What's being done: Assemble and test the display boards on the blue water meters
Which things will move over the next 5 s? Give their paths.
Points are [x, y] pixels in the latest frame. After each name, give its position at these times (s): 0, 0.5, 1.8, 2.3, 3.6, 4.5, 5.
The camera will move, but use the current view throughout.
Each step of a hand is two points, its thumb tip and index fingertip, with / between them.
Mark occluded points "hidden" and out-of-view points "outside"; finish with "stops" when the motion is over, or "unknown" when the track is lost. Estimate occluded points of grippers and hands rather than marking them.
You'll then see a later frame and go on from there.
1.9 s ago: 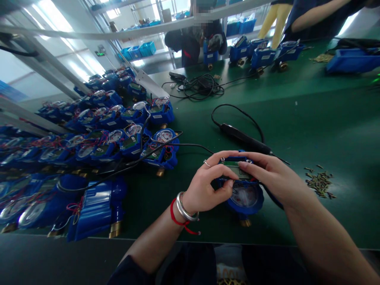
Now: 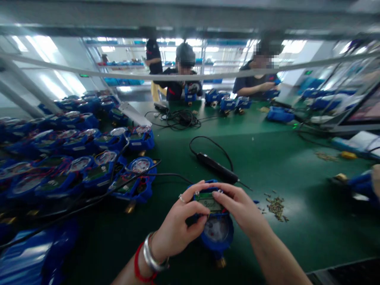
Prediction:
left hand: [204, 213]/[211, 214] [204, 214]/[211, 215] [212, 219]/[212, 206] [211, 218]/[208, 211] [213, 219]/[208, 211] [211, 217]/[212, 212] [211, 215]/[210, 210]
right hand: [211, 193]/[203, 186] [212, 191]/[203, 186] [211, 191]/[205, 181] [210, 189]/[205, 181] [211, 188]/[206, 183] [210, 190]/[205, 182] [220, 192]/[221, 179]

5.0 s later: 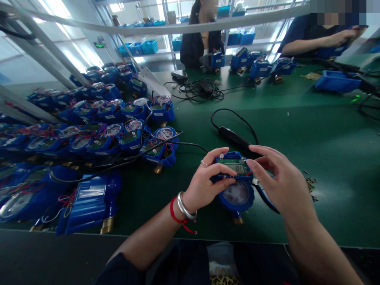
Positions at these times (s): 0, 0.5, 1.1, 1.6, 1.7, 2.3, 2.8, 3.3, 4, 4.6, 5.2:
left hand: [235, 181]/[235, 177] [237, 183]/[236, 177] [238, 184]/[237, 178] [236, 182]/[237, 179] [235, 181]/[236, 176] [235, 183]/[236, 169] [232, 180]/[237, 157] [231, 180]/[221, 149] [232, 179]/[224, 149] stops
right hand: [248, 161]/[248, 150] [245, 179]/[244, 177] [241, 179]/[239, 178] [242, 182]/[236, 180] [246, 183]/[238, 178] [242, 183]/[242, 153] [242, 179]/[242, 155] [242, 186]/[241, 158] stops

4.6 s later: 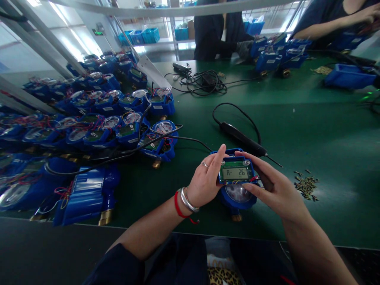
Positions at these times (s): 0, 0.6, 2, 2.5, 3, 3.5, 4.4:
left hand: [231, 175]/[225, 146] [229, 174]/[225, 147] [238, 192]/[235, 147] [235, 187]/[233, 145] [233, 186]/[229, 142] [234, 187]/[229, 143] [232, 179]/[231, 144]
right hand: [243, 185]/[243, 154] [244, 186]/[245, 155] [245, 186]/[245, 186] [244, 186]/[239, 181] [241, 184]/[240, 185] [239, 184]/[239, 184] [243, 158]/[232, 152]

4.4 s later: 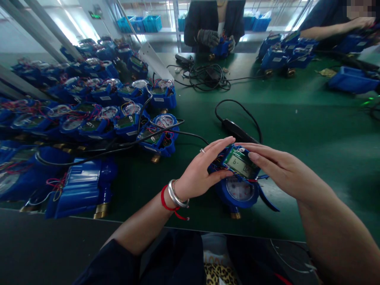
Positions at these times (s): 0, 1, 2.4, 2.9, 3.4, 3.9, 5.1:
green LCD display board: [242, 164] [250, 165] [244, 165] [246, 164] [245, 163] [245, 163] [242, 160]
left hand: [236, 177]/[238, 140] [229, 170]/[231, 170] [230, 174]/[230, 176] [230, 174]/[231, 177] [230, 173]/[233, 173] [230, 173]/[235, 174] [225, 166]/[226, 168]
right hand: [248, 156]/[236, 149] [257, 158]/[248, 141] [237, 169]/[246, 140] [236, 169]/[241, 145] [237, 167]/[242, 145] [237, 167]/[241, 145] [233, 162]/[237, 148]

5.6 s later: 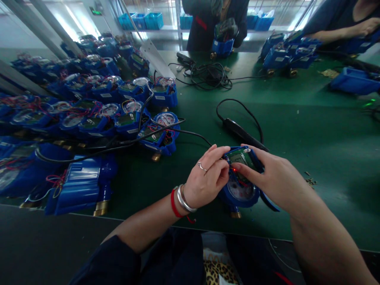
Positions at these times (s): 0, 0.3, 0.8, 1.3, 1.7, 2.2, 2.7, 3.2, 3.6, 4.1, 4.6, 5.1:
left hand: [226, 168]/[230, 168] [227, 167]/[231, 168] [229, 169]/[234, 171] [228, 169]/[233, 168] [229, 168]/[235, 168] [226, 168]/[233, 169] [227, 166]/[232, 167] [226, 166]/[231, 167] [226, 166]/[232, 167] [228, 168]/[234, 171] [231, 173]/[233, 174] [236, 178]/[242, 147]
right hand: [234, 162]/[240, 146] [234, 163]/[238, 149] [236, 164]/[235, 150] [233, 163]/[239, 147] [235, 163]/[238, 149] [234, 163]/[236, 152] [233, 162]/[236, 152] [233, 162]/[236, 153] [232, 163]/[234, 155] [242, 155]/[237, 151] [242, 157]/[235, 154] [236, 152]/[227, 154]

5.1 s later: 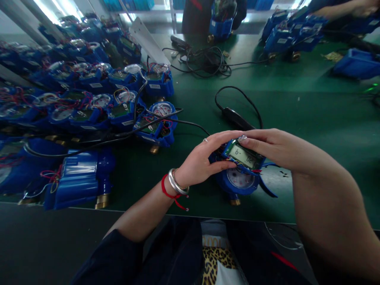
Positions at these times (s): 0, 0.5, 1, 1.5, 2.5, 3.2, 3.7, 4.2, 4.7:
green LCD display board: [245, 155] [243, 151] [234, 143] [237, 147] stops
left hand: [237, 166]/[243, 134] [236, 165]/[240, 162] [233, 159]/[236, 152] [235, 163]/[238, 157] [231, 164]/[234, 159] [238, 167]/[240, 154] [238, 168]/[243, 162] [236, 164]/[240, 160] [236, 164]/[240, 159]
right hand: [237, 140]/[227, 143] [230, 138]/[219, 139] [253, 140]/[248, 135] [245, 161]/[245, 162] [237, 159]/[238, 161] [239, 160]/[240, 155] [240, 161]/[232, 148] [244, 156]/[237, 136] [234, 159]/[238, 132]

